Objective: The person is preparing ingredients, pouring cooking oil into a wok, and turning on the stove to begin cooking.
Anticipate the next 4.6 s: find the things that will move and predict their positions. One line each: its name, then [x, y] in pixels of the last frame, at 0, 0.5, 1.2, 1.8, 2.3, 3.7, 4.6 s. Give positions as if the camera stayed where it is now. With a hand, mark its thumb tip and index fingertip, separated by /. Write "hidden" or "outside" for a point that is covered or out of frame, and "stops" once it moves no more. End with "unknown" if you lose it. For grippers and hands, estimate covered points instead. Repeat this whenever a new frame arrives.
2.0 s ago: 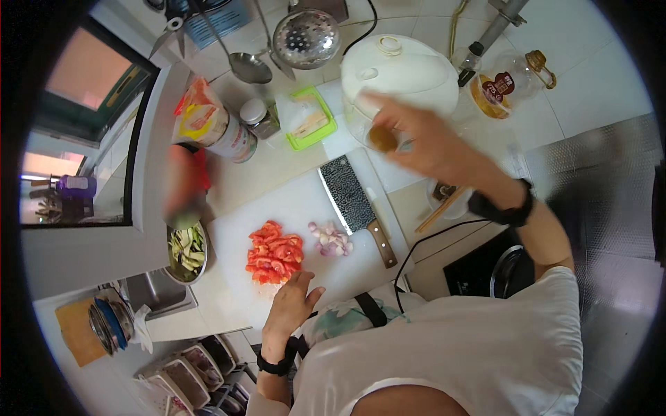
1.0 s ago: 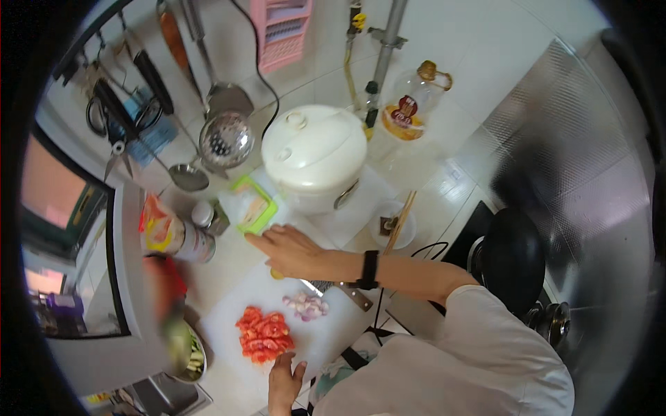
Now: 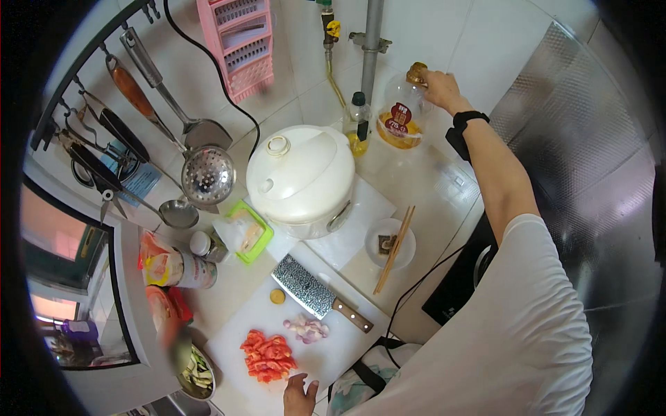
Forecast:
large clear cooking oil bottle: [405, 110] [426, 115] [509, 348] outside [509, 359] [556, 404] [512, 341]
left hand: [317, 384]/[306, 376] [313, 389]/[303, 381] outside/[320, 386] outside/[405, 402] [367, 378]/[426, 357] [456, 391]/[491, 354] [437, 366]/[447, 313]
right hand: [429, 90]/[423, 78] [443, 58]/[443, 46] unknown

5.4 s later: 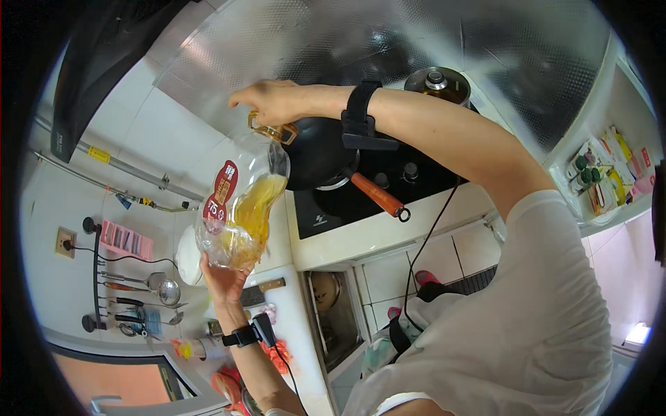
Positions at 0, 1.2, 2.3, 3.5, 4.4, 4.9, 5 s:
large clear cooking oil bottle: [243, 198] [236, 190] [240, 187] [242, 183] stops
left hand: [201, 252]/[223, 234] [190, 242]/[212, 229] [189, 230]/[210, 223] [187, 224]/[209, 219] stops

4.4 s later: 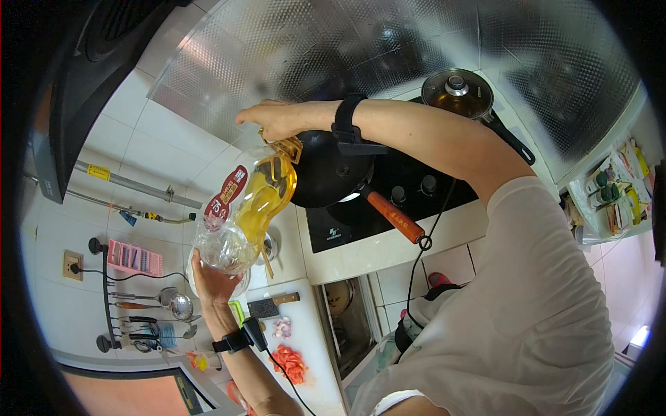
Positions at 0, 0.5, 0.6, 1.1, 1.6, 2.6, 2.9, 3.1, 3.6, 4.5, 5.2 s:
large clear cooking oil bottle: [247, 205] [247, 206] [249, 205] [255, 199] [257, 193] [224, 229] [196, 225] [167, 233] [174, 205] [219, 180] [219, 186]
left hand: [192, 250]/[216, 240] [194, 251]/[218, 241] [195, 252]/[220, 241] [219, 260]/[240, 242] [242, 261]/[260, 232] [239, 300]/[254, 262] [256, 311]/[280, 283] [315, 297]/[299, 273] [282, 331]/[286, 325] [241, 329]/[243, 322] [247, 318]/[254, 311]
right hand: [264, 135]/[239, 123] [265, 136]/[239, 124] [264, 136]/[238, 123] [250, 128]/[225, 116] [204, 129]/[176, 122] [109, 231]/[98, 212] [96, 200]/[95, 196] [85, 214]/[81, 205] [107, 181]/[103, 177] [188, 166]/[177, 166] [192, 173]/[181, 174]

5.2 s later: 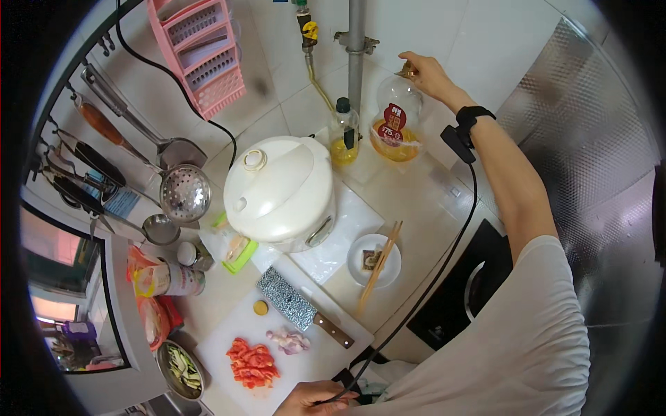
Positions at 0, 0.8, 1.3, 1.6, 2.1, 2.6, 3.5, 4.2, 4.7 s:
round gold bottle cap: [260, 307] [260, 307] hidden hidden hidden [416, 71] hidden hidden [424, 98]
left hand: [349, 408]/[356, 397] [309, 398]/[327, 389] [292, 407]/[305, 403] [291, 407]/[302, 403] [313, 389]/[327, 382] [331, 374]/[343, 369] [330, 372]/[341, 367] outside outside
right hand: [411, 74]/[400, 54] [328, 143]/[302, 125] [269, 303]/[258, 304] [256, 306]/[238, 302] [425, 80]/[429, 60] [419, 73]/[409, 53] [397, 70]/[415, 66] [415, 126]/[443, 122] outside

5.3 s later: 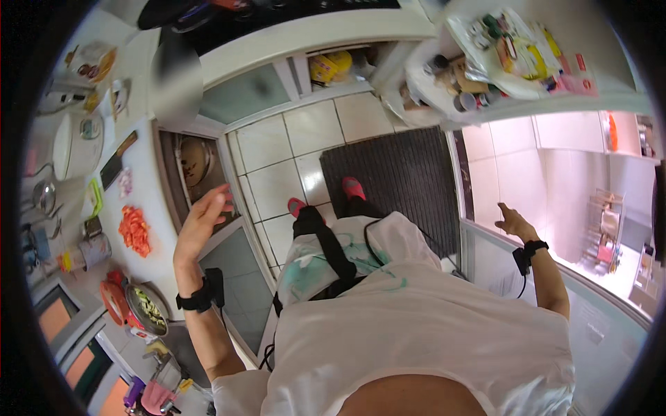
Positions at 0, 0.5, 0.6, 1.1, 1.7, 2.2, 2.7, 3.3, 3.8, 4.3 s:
left hand: [221, 194]/[229, 187] [248, 223]/[245, 216] [247, 223]/[244, 219] [233, 212]/[233, 210] [219, 207]/[223, 203] [222, 210]/[225, 208] [229, 215]/[233, 214] [217, 204]/[222, 202] [241, 203]/[248, 209] [293, 195]/[293, 203]
right hand: [498, 224]/[501, 202] [480, 206]/[480, 178] [480, 204]/[477, 176] [418, 214]/[396, 178] [448, 241]/[433, 201] [470, 315]/[461, 298] [424, 323]/[427, 311] [442, 228]/[442, 209] [374, 234]/[349, 195] [392, 235]/[355, 211]

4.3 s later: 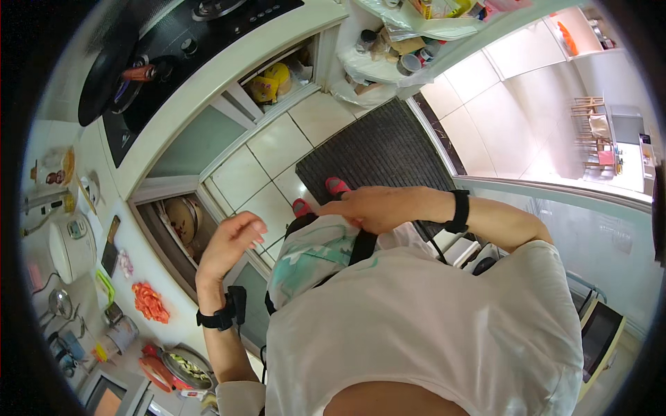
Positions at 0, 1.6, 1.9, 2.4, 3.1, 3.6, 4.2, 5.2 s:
left hand: [257, 223]/[262, 229] [420, 220]/[420, 225] [419, 229]/[429, 230] [413, 244]/[404, 236] [416, 243]/[413, 235] [407, 221]/[407, 213] [412, 212]/[409, 203] [366, 213]/[363, 210]
right hand: [366, 223]/[320, 214] [450, 222]/[453, 171] [444, 223]/[432, 185] [448, 231]/[439, 191] [445, 228]/[456, 204] [429, 219]/[425, 179] [427, 218]/[425, 180] [414, 216]/[406, 167]

